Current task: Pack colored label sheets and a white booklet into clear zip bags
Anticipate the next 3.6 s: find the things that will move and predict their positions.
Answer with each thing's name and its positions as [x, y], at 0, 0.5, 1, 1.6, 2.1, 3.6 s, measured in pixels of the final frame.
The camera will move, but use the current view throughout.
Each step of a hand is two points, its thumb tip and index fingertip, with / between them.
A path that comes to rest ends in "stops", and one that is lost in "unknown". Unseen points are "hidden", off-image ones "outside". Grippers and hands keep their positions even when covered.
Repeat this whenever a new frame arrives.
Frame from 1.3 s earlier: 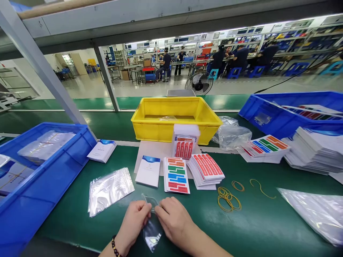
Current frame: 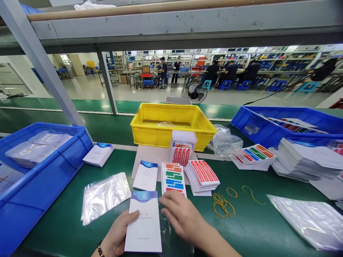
white booklet with blue top: [144, 221] [160, 229] [185, 228] [179, 221] [181, 223] [181, 237]
multicolored label sheet: [174, 178] [176, 179] [167, 220] [163, 213] [163, 191] [164, 217]
red label sheet: [204, 172] [204, 172] [201, 170] [197, 180] [166, 216] [166, 240]
left hand: [143, 211]/[148, 213] [157, 213]/[161, 220] [167, 212]/[168, 217] [162, 200]/[166, 206] [168, 209]/[172, 211] [164, 206]/[162, 202]
right hand: [166, 213]/[158, 204] [182, 195]/[175, 192] [197, 174]/[204, 176] [200, 188]/[193, 184] [180, 199]/[177, 187] [172, 212]/[167, 208]

